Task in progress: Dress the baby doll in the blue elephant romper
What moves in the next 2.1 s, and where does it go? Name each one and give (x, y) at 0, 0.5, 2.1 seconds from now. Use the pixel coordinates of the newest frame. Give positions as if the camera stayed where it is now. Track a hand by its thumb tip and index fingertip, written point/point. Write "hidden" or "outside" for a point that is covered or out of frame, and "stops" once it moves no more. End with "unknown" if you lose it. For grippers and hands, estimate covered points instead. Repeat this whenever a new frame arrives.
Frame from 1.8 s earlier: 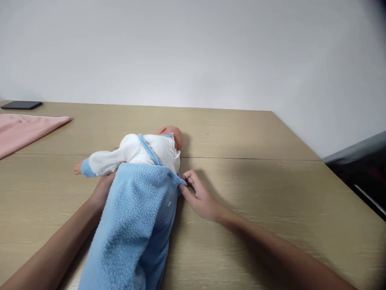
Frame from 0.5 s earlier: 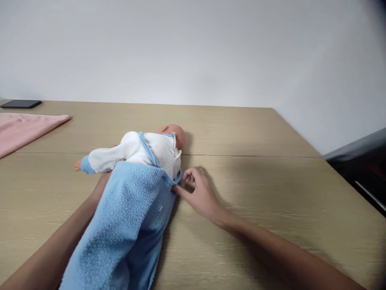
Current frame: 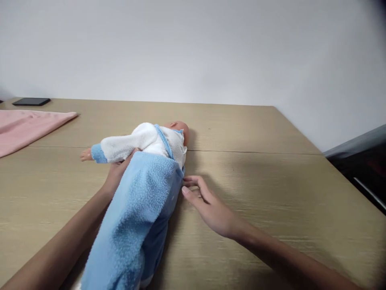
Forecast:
baby doll in white outfit: (154, 161) (186, 170) (201, 186)
blue elephant romper: (138, 209) (182, 216) (200, 212)
left hand: (141, 145)/(140, 144) (186, 156)/(180, 146) (154, 174)/(152, 161)
right hand: (182, 187)/(183, 182) (231, 173)/(204, 167) unknown

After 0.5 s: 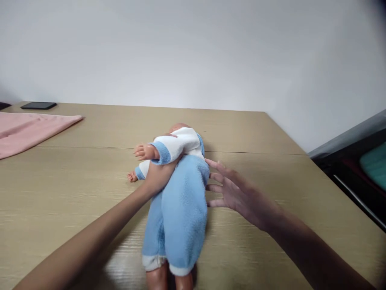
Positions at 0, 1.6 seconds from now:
baby doll in white outfit: (183, 165) (196, 180)
blue elephant romper: (179, 205) (195, 203)
left hand: (183, 152)/(178, 145) (155, 169)/(152, 159)

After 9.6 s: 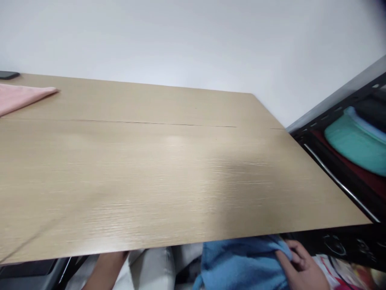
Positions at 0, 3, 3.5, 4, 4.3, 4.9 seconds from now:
baby doll in white outfit: hidden hidden hidden (178, 192) (178, 160) (177, 136)

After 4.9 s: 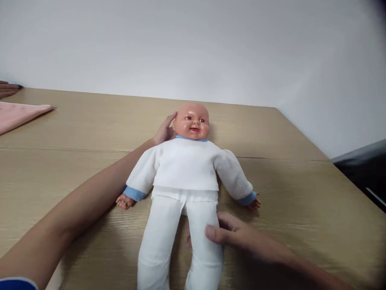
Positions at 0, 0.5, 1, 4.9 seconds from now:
left hand: (178, 111)/(194, 121) (182, 115)/(195, 123) (183, 116)/(196, 125) unknown
right hand: (203, 237)/(198, 241) (216, 210)/(223, 226) (214, 211)/(218, 225) unknown

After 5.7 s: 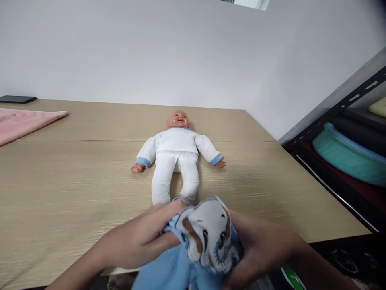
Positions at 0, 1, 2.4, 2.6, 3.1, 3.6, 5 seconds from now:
blue elephant romper: (192, 256) (175, 243) (175, 238) (175, 236) (178, 219) (175, 199) (194, 201)
left hand: (183, 234)/(185, 228) outside/(161, 277) (154, 238)/(160, 220) (153, 236)/(161, 211) (151, 212)/(149, 191) (155, 194)/(158, 192) (196, 199)/(202, 190)
right hand: outside/(197, 246) (185, 260)/(173, 258) (178, 234)/(165, 224) (181, 232)/(171, 206) (177, 213)/(168, 202) (169, 202)/(174, 190) (204, 201)/(209, 206)

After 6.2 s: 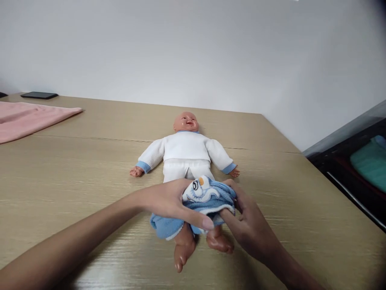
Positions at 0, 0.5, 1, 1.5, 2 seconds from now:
blue elephant romper: (200, 206) (208, 232) (206, 233) (207, 218) (205, 213)
left hand: (209, 234)/(212, 213) (199, 233)/(202, 215) (202, 230)/(212, 207) (203, 220)/(213, 202) (206, 228)/(204, 220)
right hand: (219, 208)/(217, 197) (225, 243)/(219, 222) (220, 257)/(215, 225) (218, 234)/(227, 215) (220, 221)/(220, 208)

